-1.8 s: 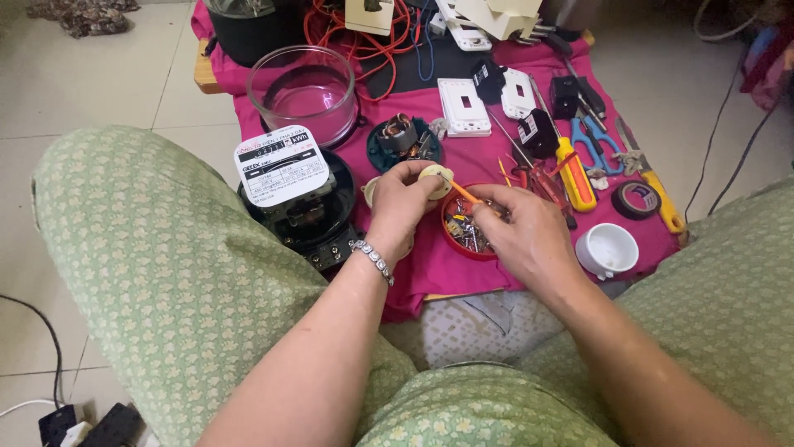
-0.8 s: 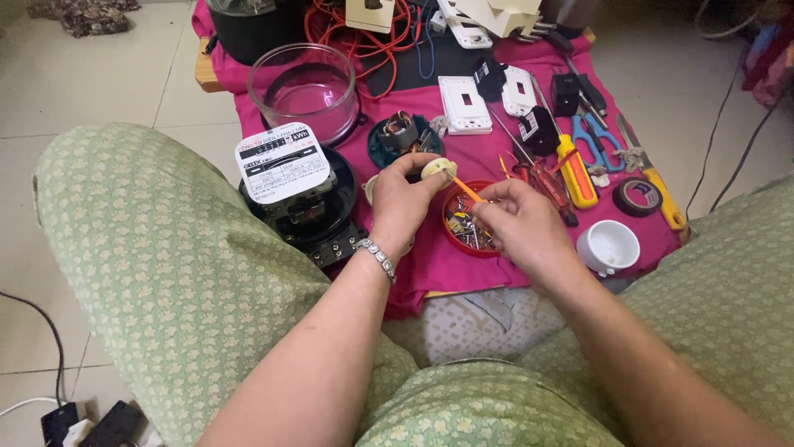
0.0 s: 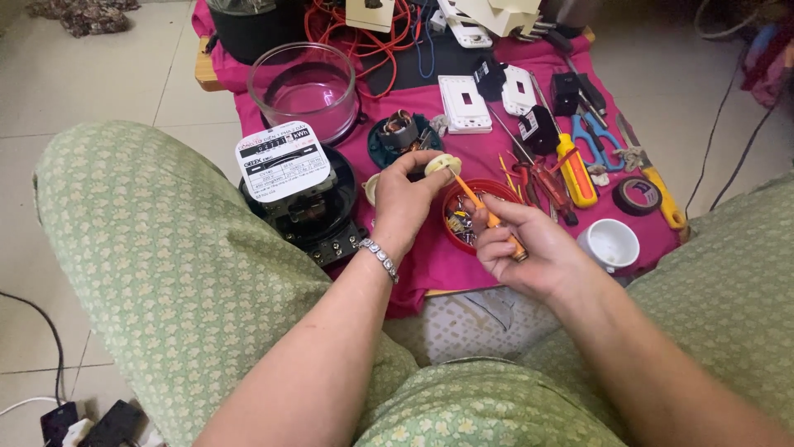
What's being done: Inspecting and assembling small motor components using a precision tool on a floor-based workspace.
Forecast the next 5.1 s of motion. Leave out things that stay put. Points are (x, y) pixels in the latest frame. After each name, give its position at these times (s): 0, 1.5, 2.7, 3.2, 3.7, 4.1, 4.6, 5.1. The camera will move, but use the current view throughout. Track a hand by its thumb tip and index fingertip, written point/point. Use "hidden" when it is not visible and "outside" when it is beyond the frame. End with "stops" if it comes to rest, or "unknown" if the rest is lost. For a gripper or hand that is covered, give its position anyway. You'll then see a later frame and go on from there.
orange screwdriver: (486, 215) (484, 212) (486, 216) (479, 200) (480, 208) (486, 216) stops

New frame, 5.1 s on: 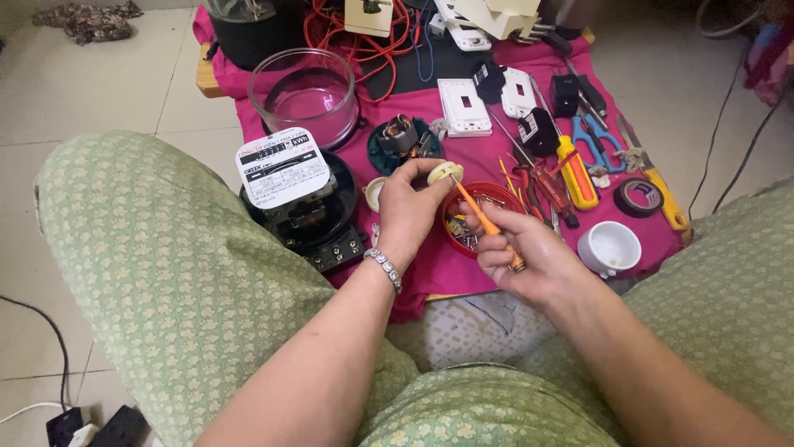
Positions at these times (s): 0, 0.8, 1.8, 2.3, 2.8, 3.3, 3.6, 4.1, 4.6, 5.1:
orange screwdriver: (485, 221) (483, 216) (477, 204) (488, 220) (481, 203) (489, 221) (487, 220) (488, 221) (482, 204) (518, 179)
small round cream plastic part: (445, 174) (446, 177) (442, 173) (447, 173) (444, 174) (448, 177) (447, 178) (452, 185) (440, 182) (428, 169)
left hand: (453, 184)/(444, 166) (454, 188)/(447, 168) (450, 183)/(442, 163) (453, 182)/(445, 162) (452, 186)/(445, 166) (455, 188)/(449, 166) (454, 187)/(448, 166) (459, 194)/(454, 174) (445, 181)/(436, 168) (422, 161)/(415, 163)
right hand: (484, 203)/(469, 206) (484, 205)/(478, 194) (476, 213)/(474, 197) (484, 205)/(477, 207) (481, 212)/(474, 199) (486, 204)/(473, 205) (487, 201)/(477, 204) (490, 208)/(481, 207) (485, 202)/(476, 201) (517, 190)/(514, 172)

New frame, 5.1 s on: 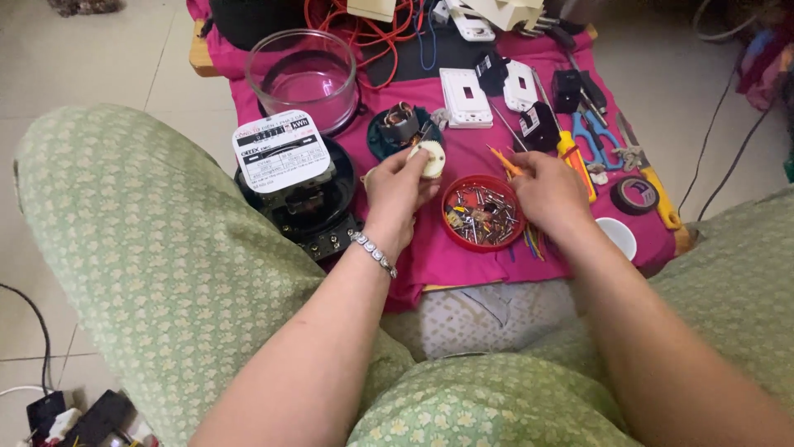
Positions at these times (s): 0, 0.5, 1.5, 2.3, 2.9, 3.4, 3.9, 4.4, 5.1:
small round cream plastic part: (428, 159) (448, 172) (506, 166) (518, 159) (521, 151) (515, 117) stops
motor stator with copper coils: (399, 123) (399, 123) (399, 123) (403, 124) (402, 126) (385, 101) (455, 202) (454, 226) (454, 226)
red bowl of screws: (481, 212) (481, 212) (481, 212) (481, 212) (479, 188) (476, 177) (480, 179) (488, 184) (488, 184)
motor rotor with shaft: (423, 133) (423, 133) (423, 133) (423, 133) (423, 133) (423, 133) (423, 133) (423, 133) (438, 143)
left hand: (423, 150)/(415, 152) (450, 164)/(439, 162) (415, 163)/(409, 151) (415, 153)/(401, 122) (415, 151)/(403, 139) (408, 113)/(384, 110) (449, 234)/(455, 183) (435, 179)/(424, 163) (428, 155)/(422, 141)
right hand: (517, 184)/(513, 165) (498, 170)/(492, 162) (513, 167)/(522, 153) (518, 170)/(521, 149) (515, 179)/(517, 166) (509, 174)/(511, 162) (511, 173)/(505, 165) (497, 177)/(489, 169) (444, 166)/(459, 153)

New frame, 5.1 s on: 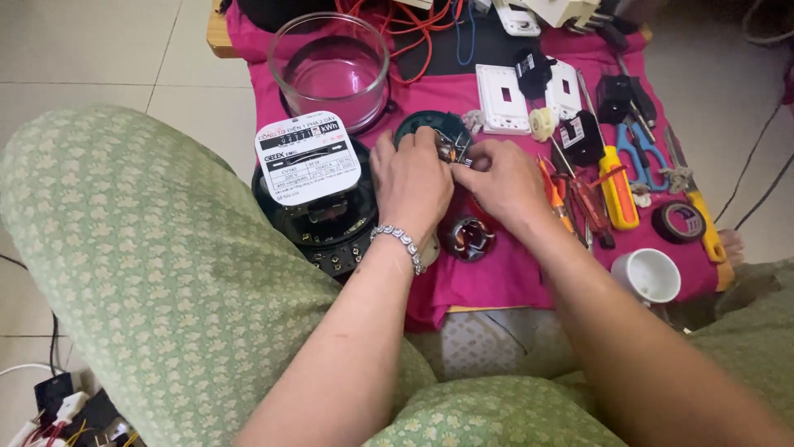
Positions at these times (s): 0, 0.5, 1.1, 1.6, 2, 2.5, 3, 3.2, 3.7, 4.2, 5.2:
motor stator with copper coils: (469, 238) (469, 238) (469, 238) (469, 238) (469, 238) (469, 238) (469, 238) (469, 238) (469, 238) (464, 247) (505, 192)
motor rotor with shaft: (452, 153) (507, 156) (510, 173) (510, 173) (506, 175) (510, 179) (510, 179) (510, 179) (510, 179) (510, 179) hidden
small metal motor bracket: (460, 140) (460, 140) (460, 140) (453, 130) (452, 132) (492, 100) (545, 179) (543, 213) (497, 211) (485, 211) (508, 213)
left hand: (439, 161)/(433, 146) (444, 167)/(427, 145) (443, 165)/(429, 148) (439, 160)/(431, 150) (432, 158)/(431, 157) (460, 138)/(453, 128) (508, 186)/(502, 164) (505, 222)/(504, 200) (451, 189)/(454, 172) (445, 178)/(448, 164) (477, 184)/(467, 160)
right hand: (455, 174)/(470, 159) (518, 156)/(542, 149) (521, 192)/(541, 175) (518, 208)/(536, 162) (524, 180)/(538, 149) (523, 171)/(528, 146) (522, 161)/(513, 153) (508, 188)/(510, 181) (482, 270)/(492, 213) (462, 281)/(461, 221) (497, 216)/(518, 173)

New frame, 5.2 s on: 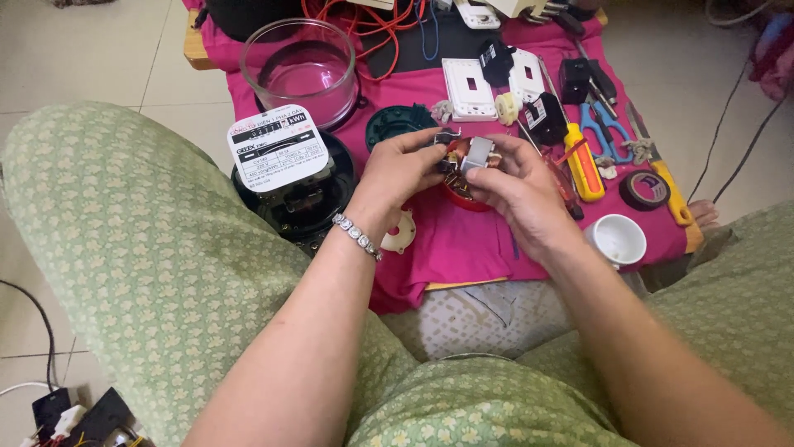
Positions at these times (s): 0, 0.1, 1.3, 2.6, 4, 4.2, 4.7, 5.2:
small metal motor bracket: (445, 143) (447, 144) (451, 146) (466, 132) (468, 151) (470, 162) hidden hidden
left hand: (446, 149)/(439, 130) (448, 151)/(440, 132) (449, 147)/(441, 124) (466, 143)/(456, 119) (470, 168)/(456, 133) (464, 159)/(454, 141) (467, 138)/(457, 150) (448, 135)/(448, 143)
right hand: (465, 177)/(486, 139) (462, 178)/(485, 136) (466, 173)/(484, 141) (500, 146)/(495, 139) (497, 139)/(493, 142) (480, 152)/(497, 138) (450, 185)/(481, 130) (465, 155)/(477, 133)

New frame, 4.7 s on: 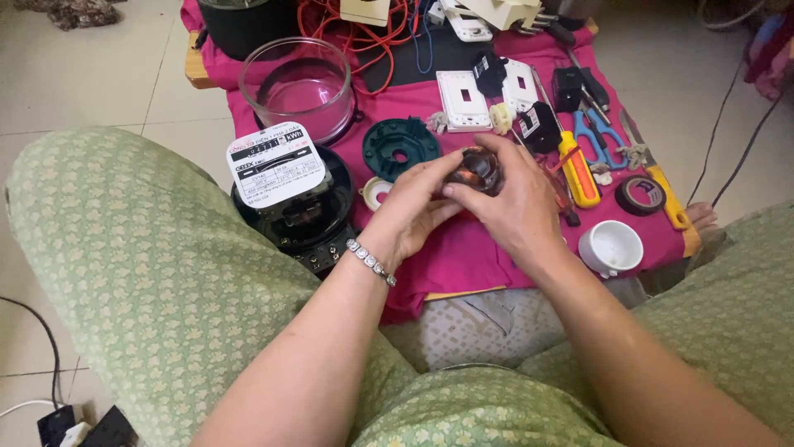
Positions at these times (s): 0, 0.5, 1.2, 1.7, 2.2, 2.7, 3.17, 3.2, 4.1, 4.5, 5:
motor stator with copper coils: (475, 171) (458, 159) (444, 149) (448, 153) (449, 156) (451, 156) (453, 156) (453, 156) (458, 155) (457, 154) (464, 147)
left hand: (462, 147)/(454, 158) (444, 145)/(444, 152) (424, 133)/(436, 145) (427, 137)/(437, 150) (434, 138)/(440, 128) (438, 135)/(436, 142) (436, 129)/(436, 145) (436, 130)/(437, 145) (447, 124)/(431, 133) (443, 124)/(431, 140) (472, 152)/(444, 134)
right hand: (448, 193)/(476, 139) (461, 163)/(473, 142) (482, 159)/(474, 138) (446, 182)/(463, 137) (452, 176)/(465, 136) (458, 171)/(465, 143) (469, 169)/(467, 147) (469, 168)/(467, 146) (475, 163)/(471, 146) (468, 164)/(467, 142) (474, 161)/(477, 146)

